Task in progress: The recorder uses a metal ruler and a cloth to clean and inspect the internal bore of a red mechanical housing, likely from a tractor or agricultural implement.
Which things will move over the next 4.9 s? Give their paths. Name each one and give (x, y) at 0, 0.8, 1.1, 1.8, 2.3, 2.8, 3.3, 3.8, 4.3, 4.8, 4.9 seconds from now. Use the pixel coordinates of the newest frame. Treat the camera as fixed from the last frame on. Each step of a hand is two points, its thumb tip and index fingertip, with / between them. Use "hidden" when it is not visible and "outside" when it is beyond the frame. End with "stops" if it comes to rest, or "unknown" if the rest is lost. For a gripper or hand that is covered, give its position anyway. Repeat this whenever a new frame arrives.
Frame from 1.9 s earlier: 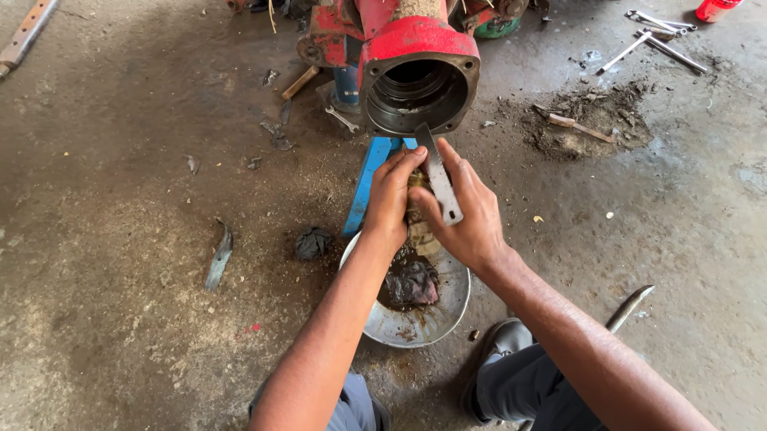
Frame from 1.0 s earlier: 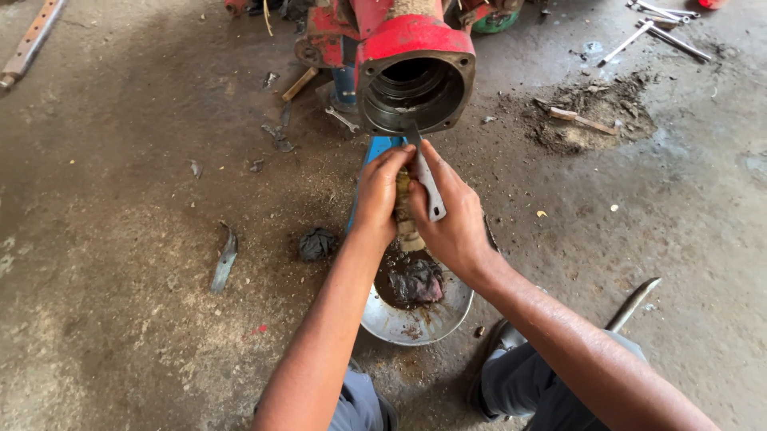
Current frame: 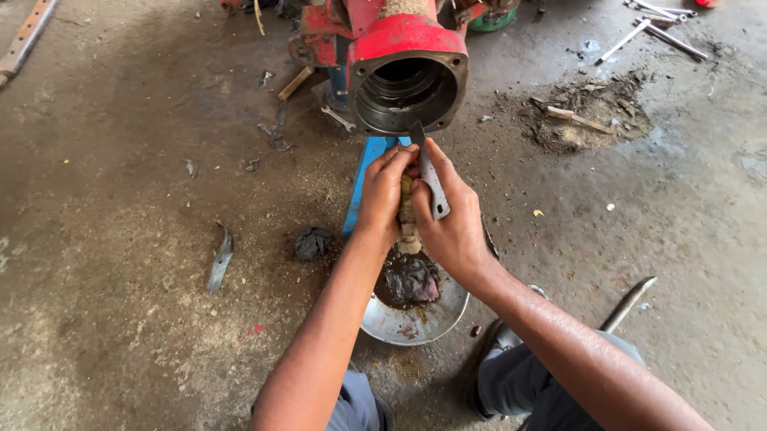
flat metal ruler: (429, 171) (430, 169) (437, 159) (452, 119) (454, 117) (455, 118) (454, 103) (429, 108) (433, 92) (429, 103) (427, 105)
left hand: (411, 147)/(420, 152) (406, 147)/(414, 154) (395, 145)/(405, 154) (392, 148)/(401, 153) stops
right hand: (421, 185)/(430, 139) (421, 178)/(425, 141) (424, 160)/(425, 131) (448, 109)/(437, 105) (451, 104)/(438, 106) (440, 111)/(437, 108) (440, 114)/(437, 108) (424, 112)/(418, 101) (427, 108)/(423, 105) (430, 108)/(423, 100) (424, 117)/(417, 109)

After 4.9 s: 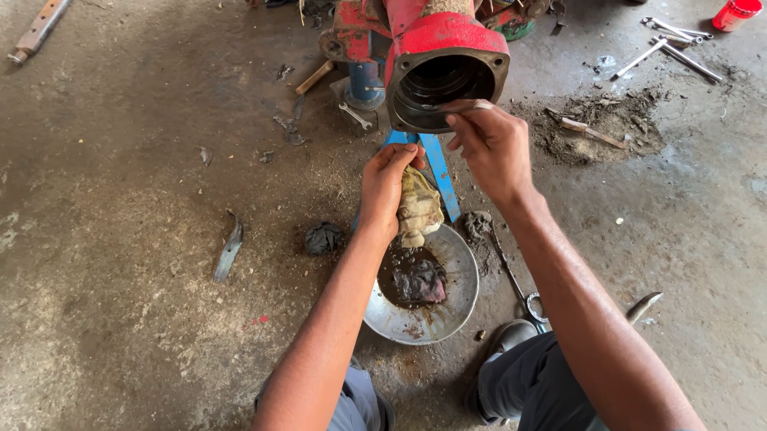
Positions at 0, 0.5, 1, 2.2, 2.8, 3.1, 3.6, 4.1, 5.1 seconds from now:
flat metal ruler: (455, 108) (451, 104) (460, 103) (481, 92) (486, 95) (477, 102) (473, 105) (467, 116) (473, 114)
right hand: (451, 119)/(445, 111) (446, 116)/(438, 109) (456, 116)/(452, 117) (475, 104)/(469, 98) (479, 104)/(475, 102) (469, 114)/(464, 111) (467, 118)/(462, 118) (452, 119)/(451, 112) (464, 119)/(456, 111)

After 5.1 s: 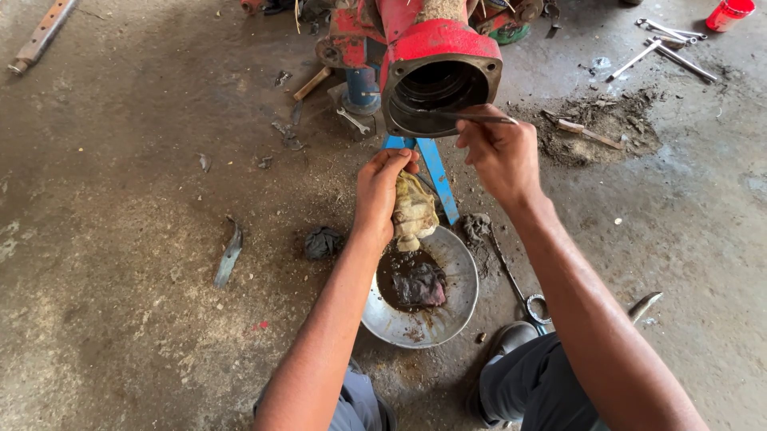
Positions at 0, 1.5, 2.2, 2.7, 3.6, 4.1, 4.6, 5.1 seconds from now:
flat metal ruler: (471, 117) (441, 154) (459, 152) (475, 134) (429, 195) (406, 173) (406, 172) (390, 194)
stained yellowish cloth: (413, 211) (406, 204) (423, 206) (420, 206) (401, 207) (389, 198) (388, 199) (357, 173)
left hand: (406, 152)/(414, 157) (374, 151)/(386, 155) (405, 143)/(421, 152) (407, 146)/(419, 160) (414, 157)/(419, 164) (388, 142)/(391, 148) (385, 146)/(392, 150) (334, 140)/(329, 122)
right hand: (463, 123)/(454, 114) (430, 172)/(421, 170) (464, 154)/(463, 158) (469, 149)/(470, 155) (445, 183)/(431, 178) (410, 188)/(410, 147) (407, 181)/(414, 140) (403, 206)/(388, 181)

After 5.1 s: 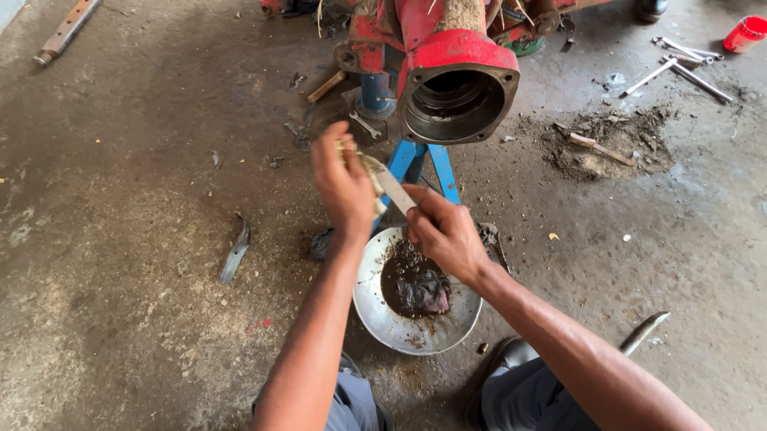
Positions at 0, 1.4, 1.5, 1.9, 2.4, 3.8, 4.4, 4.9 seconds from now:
flat metal ruler: (401, 200) (481, 189) (484, 184) (485, 174) (491, 174) (480, 124) (483, 121) (469, 171)
stained yellowish cloth: (369, 177) (455, 207) (461, 208) (466, 198) (467, 198) (411, 203) (413, 204) (430, 209)
left hand: (348, 143)/(344, 125) (467, 158)/(467, 167) (475, 159)/(474, 165) (481, 148)/(481, 157) (480, 148)/(480, 155) (403, 159)/(414, 147) (405, 160)/(417, 144) (436, 141)/(437, 144)
right hand: (414, 212)/(400, 186) (483, 179)/(477, 184) (486, 174)/(478, 179) (488, 162)/(481, 167) (494, 158)/(486, 166) (479, 118)/(470, 117) (480, 113)/(474, 115) (462, 174)/(456, 181)

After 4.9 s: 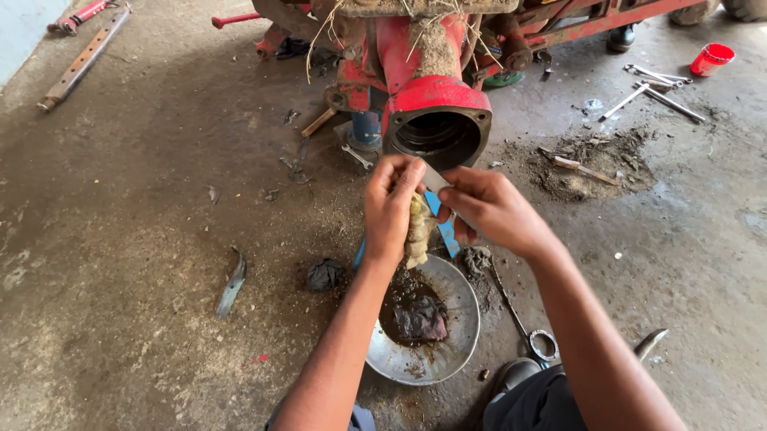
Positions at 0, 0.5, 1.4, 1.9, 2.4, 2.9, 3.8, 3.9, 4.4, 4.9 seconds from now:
flat metal ruler: (451, 192) (490, 178) (494, 156) (493, 154) (501, 154) (499, 152) (502, 150) (480, 149) (463, 148) (426, 172)
stained yellowish cloth: (417, 229) (430, 227) (429, 213) (426, 212) (426, 213) (425, 209) (424, 215) (423, 215) (409, 224) (399, 234)
left hand: (418, 165)/(420, 168) (424, 164)/(431, 163) (407, 188)/(383, 134) (406, 188)/(381, 133) (405, 189)/(379, 136) (406, 191)/(380, 134) (401, 191)/(378, 135) (402, 192)/(379, 135) (385, 188)/(378, 143) (377, 185)/(376, 155)
right hand: (444, 194)/(439, 201) (452, 173)/(447, 170) (449, 136)/(448, 140) (448, 134)/(446, 135) (460, 133)/(460, 132) (458, 130)/(455, 132) (460, 127)/(458, 127) (436, 136)/(436, 133) (418, 137)/(419, 132) (390, 159)/(389, 151)

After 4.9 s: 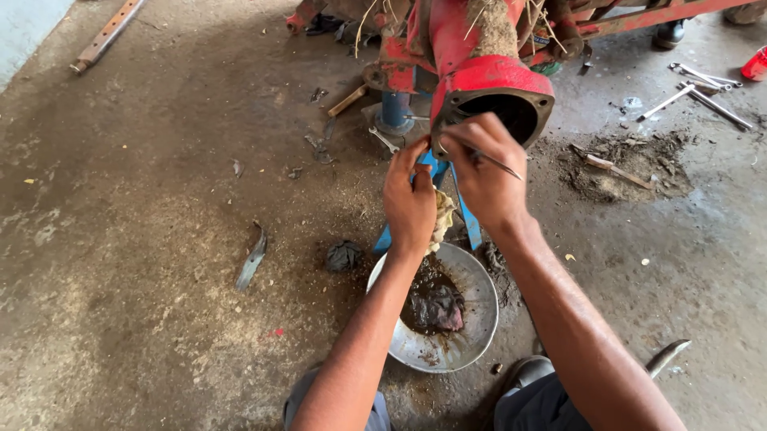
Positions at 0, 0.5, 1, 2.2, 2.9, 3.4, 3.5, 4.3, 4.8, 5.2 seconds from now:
flat metal ruler: (483, 156) (473, 166) (500, 179) (518, 165) (542, 163) (516, 187) (515, 186) (524, 202) stops
stained yellowish cloth: (441, 218) (442, 223) (457, 238) (459, 241) (457, 241) (455, 243) (456, 244) (459, 248) (468, 251) (477, 241)
left hand: (424, 166)/(428, 135) (425, 167)/(428, 142) (449, 183)/(460, 176) (458, 184)/(468, 176) (454, 183)/(464, 175) (457, 185)/(462, 176) (457, 184)/(462, 175) (460, 189)/(471, 180) (472, 193)/(480, 180) (473, 178)/(479, 176)
right hand: (446, 138)/(446, 131) (447, 162)/(448, 157) (469, 170)/(467, 161) (485, 154)/(482, 146) (503, 166)/(497, 165) (481, 178)/(481, 170) (480, 181)/(477, 177) (489, 180)/(491, 171) (484, 179)/(480, 172) (486, 184)/(484, 174)

